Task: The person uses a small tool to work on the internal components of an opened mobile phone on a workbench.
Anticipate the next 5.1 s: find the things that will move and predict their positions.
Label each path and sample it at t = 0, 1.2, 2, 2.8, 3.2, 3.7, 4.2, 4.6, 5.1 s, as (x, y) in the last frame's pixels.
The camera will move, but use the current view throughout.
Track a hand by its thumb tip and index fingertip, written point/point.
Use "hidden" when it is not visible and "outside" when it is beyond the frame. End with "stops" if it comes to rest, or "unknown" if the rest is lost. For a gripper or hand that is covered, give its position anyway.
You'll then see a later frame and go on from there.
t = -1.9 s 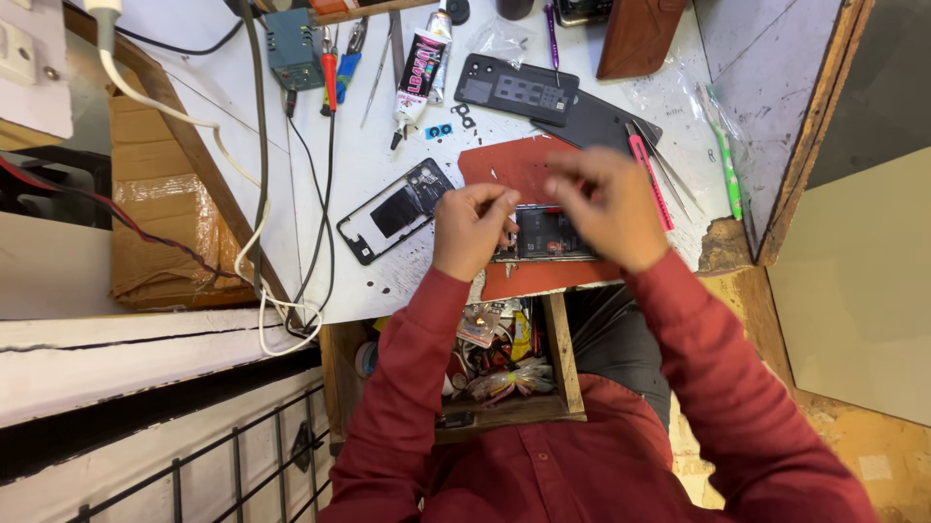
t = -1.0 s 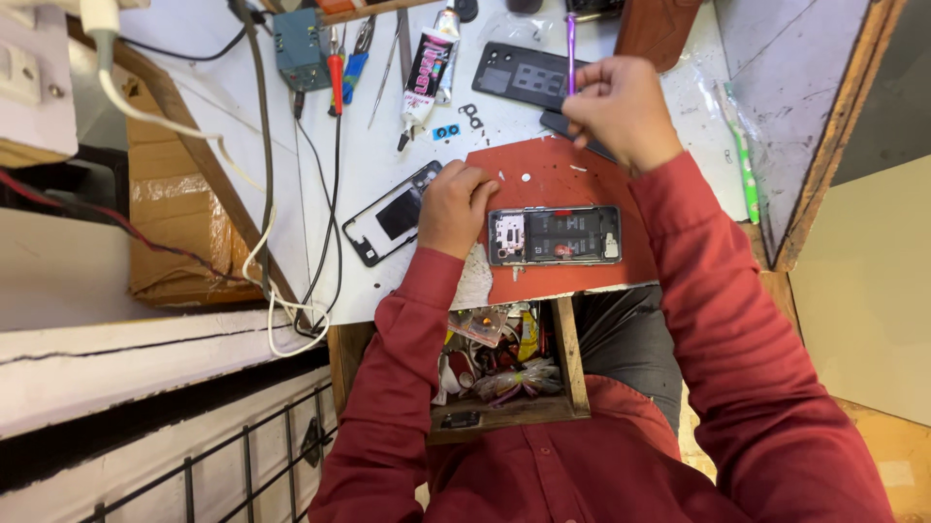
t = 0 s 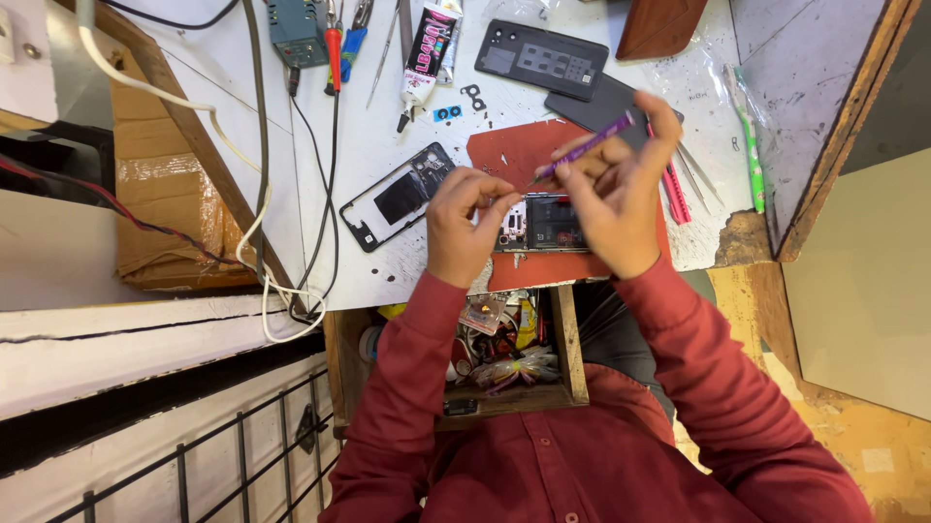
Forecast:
purple precision screwdriver: (585, 147) (563, 189) (512, 209) (497, 215) (510, 219) (536, 210) (562, 202) (584, 195) (564, 209)
left hand: (515, 196)/(506, 193) (522, 264)/(486, 174) (514, 268)/(466, 178) (475, 220)/(445, 173) (476, 188)/(469, 191) (499, 180)/(496, 180) (497, 196)/(487, 177) (513, 229)/(499, 194) (515, 235)/(515, 198)
right hand: (565, 172)/(628, 102) (557, 207)/(607, 175) (529, 221)/(552, 191) (528, 218)/(535, 198) (512, 230)/(531, 214) (531, 227)/(548, 200) (535, 224)/(544, 200) (554, 210)/(599, 183) (547, 223)/(593, 190)

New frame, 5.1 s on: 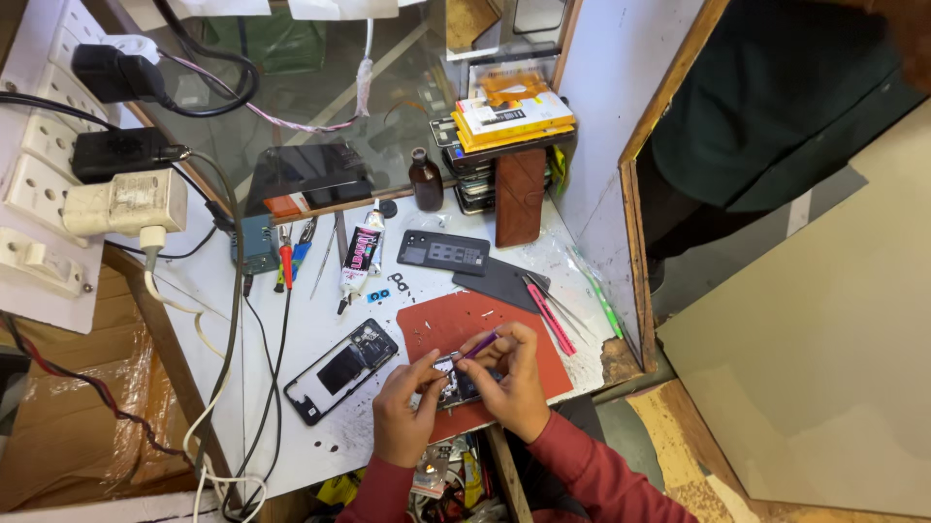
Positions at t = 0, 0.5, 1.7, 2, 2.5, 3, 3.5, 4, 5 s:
purple precision screwdriver: (474, 350) (465, 353) (471, 326) (459, 330) (453, 342) (448, 318) (453, 323) (453, 334) (484, 324)
left hand: (442, 381)/(435, 350) (438, 378)/(430, 351) (405, 362)/(398, 344) (408, 361)/(406, 342) (418, 350)/(421, 335) (420, 343)/(424, 334) (410, 336)/(405, 324) (422, 331)/(418, 332) (421, 333)/(414, 326)
right hand: (465, 364)/(493, 331) (461, 370)/(488, 334) (462, 344)/(484, 306) (455, 348)/(470, 311) (455, 345)/(455, 323) (453, 336)/(451, 313) (452, 339)/(454, 312) (446, 346)/(454, 318) (474, 341)/(494, 317)

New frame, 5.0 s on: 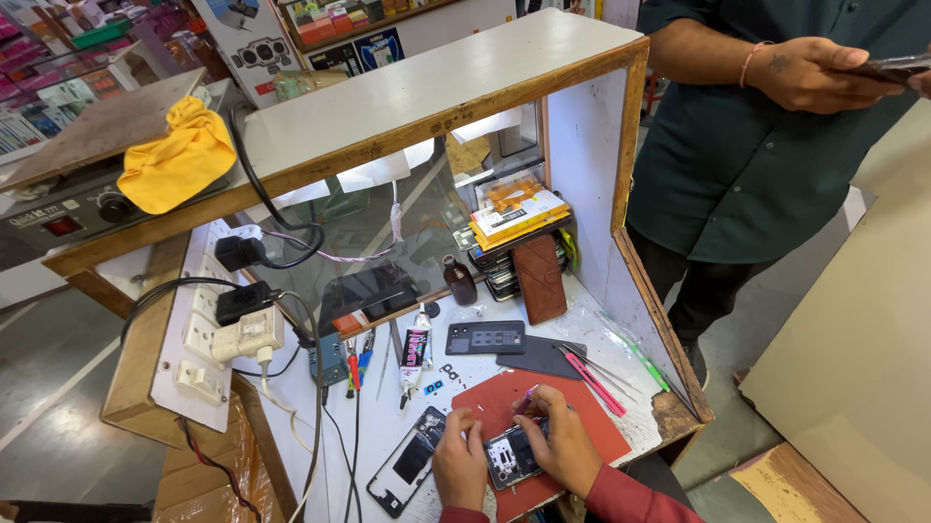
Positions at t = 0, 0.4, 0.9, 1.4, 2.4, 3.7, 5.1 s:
purple precision screwdriver: (525, 402) (529, 405) (529, 406) (520, 396) (508, 406) stops
left hand: (473, 422)/(466, 417) (475, 428)/(467, 416) (474, 427)/(470, 413) (484, 434)/(453, 403) (490, 436)/(440, 405) (493, 437)/(438, 400) (480, 437)/(431, 408)

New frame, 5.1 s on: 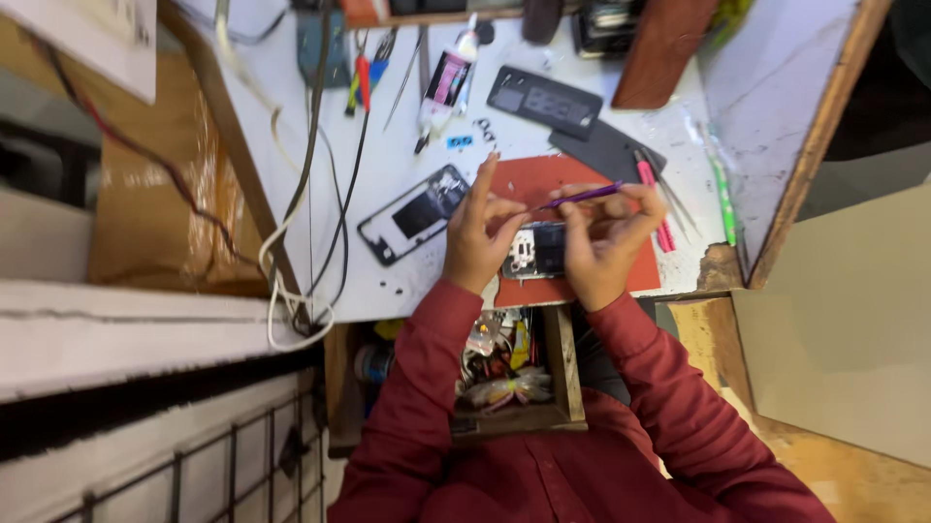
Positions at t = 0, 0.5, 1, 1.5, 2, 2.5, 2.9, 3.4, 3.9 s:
purple precision screwdriver: (579, 196) (564, 195) (572, 191) (578, 191) (581, 186) (594, 197) (543, 224) (524, 224) (521, 236)
left hand: (522, 213)/(485, 156) (515, 217)/(482, 161) (531, 201)/(505, 138) (538, 205)/(508, 137) (537, 205)/(514, 140) (526, 253)/(468, 151) (504, 275)/(472, 172) (496, 264)/(461, 166) (494, 271)/(464, 174)
right hand: (567, 209)/(610, 186) (554, 207)/(599, 183) (560, 206)/(598, 186) (568, 205)/(607, 183) (570, 203)/(613, 178) (581, 209)/(627, 192) (532, 236)/(571, 209) (518, 238)/(542, 216) (504, 252)/(527, 232)

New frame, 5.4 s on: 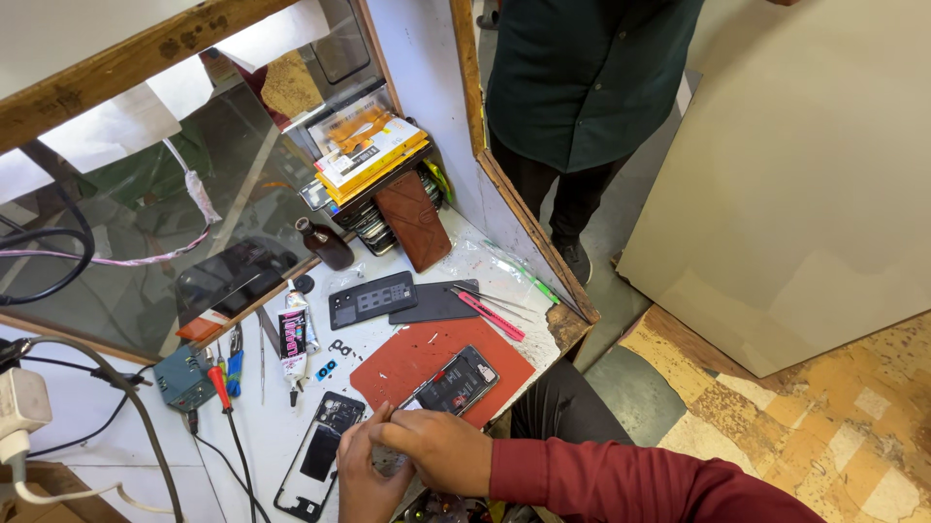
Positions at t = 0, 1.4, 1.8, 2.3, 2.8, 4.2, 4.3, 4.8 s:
purple precision screwdriver: (396, 411) (381, 361) (394, 358) (466, 316) (445, 335) (403, 397) (405, 394) (423, 380)
left hand: (415, 459)/(386, 407) (365, 446)/(347, 436) (369, 431)/(354, 421) (357, 426)/(325, 417) (374, 421)/(347, 413) (390, 435)/(384, 427) (390, 438)/(384, 429) (399, 445)/(367, 423)
right hand: (410, 458)/(376, 436) (379, 370)/(386, 336) (395, 370)/(406, 332) (463, 328)/(484, 296) (446, 333)/(467, 299) (403, 410)/(415, 373) (404, 412)/(417, 372) (421, 394)/(438, 352)

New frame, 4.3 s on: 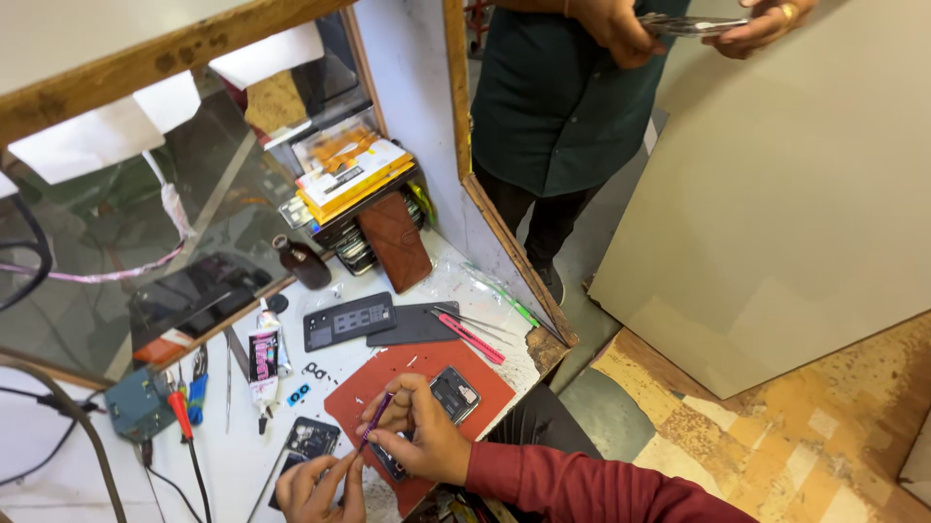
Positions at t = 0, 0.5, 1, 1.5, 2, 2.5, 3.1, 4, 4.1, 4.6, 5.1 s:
purple precision screwdriver: (375, 417) (394, 401) (428, 358) (454, 335) (448, 341) (400, 388) (361, 434) (364, 436) (333, 434) (348, 415) (324, 439)
left hand: (359, 463)/(352, 453) (368, 469)/(335, 447) (345, 478)/(298, 462) (405, 484)/(344, 427) (409, 481)/(347, 423) (333, 468)/(305, 451) (362, 483)/(287, 451) (372, 471)/(302, 435) stops
right hand: (374, 436)/(388, 394) (393, 416)/(411, 372) (423, 363)/(450, 333) (454, 338)/(485, 309) (447, 343)/(476, 308) (397, 404)/(417, 358) (366, 445)/(364, 411) (349, 444)/(347, 423) (355, 446)/(339, 433) (348, 448)/(341, 424) (346, 463)/(320, 435)

